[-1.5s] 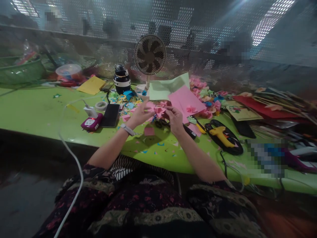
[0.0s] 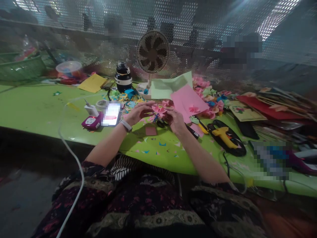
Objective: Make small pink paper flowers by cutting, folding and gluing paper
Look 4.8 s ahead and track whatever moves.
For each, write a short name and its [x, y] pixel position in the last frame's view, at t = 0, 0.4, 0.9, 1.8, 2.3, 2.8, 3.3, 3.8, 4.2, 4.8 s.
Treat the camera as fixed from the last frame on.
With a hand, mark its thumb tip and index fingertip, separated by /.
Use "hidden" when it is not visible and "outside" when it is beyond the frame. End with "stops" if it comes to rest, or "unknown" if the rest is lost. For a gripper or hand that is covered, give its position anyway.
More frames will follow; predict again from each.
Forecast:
left hand: [150, 108]/[154, 104] [150, 107]/[154, 104] [152, 109]/[154, 105] [155, 114]/[156, 112] [152, 116]/[157, 115] [152, 116]/[157, 115] [152, 115]/[156, 114] [153, 116]/[155, 116] [155, 117]/[156, 116] [153, 113]/[153, 117]
right hand: [165, 112]/[165, 109] [166, 112]/[165, 109] [164, 112]/[164, 110] [162, 114]/[161, 112] [159, 117]/[158, 115] [162, 117]/[157, 115] [162, 116]/[157, 114] [162, 116]/[157, 114] [159, 117]/[154, 114] [158, 115]/[158, 121]

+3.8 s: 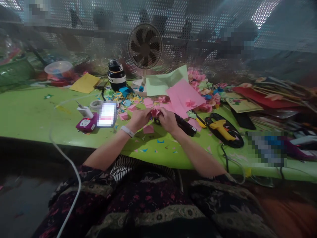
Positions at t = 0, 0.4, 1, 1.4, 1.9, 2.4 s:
right hand: [159, 113]/[154, 111] [156, 114]/[150, 111] [155, 112]/[155, 118] [158, 112]/[153, 108] [156, 111]/[154, 106] [157, 111]/[156, 111]

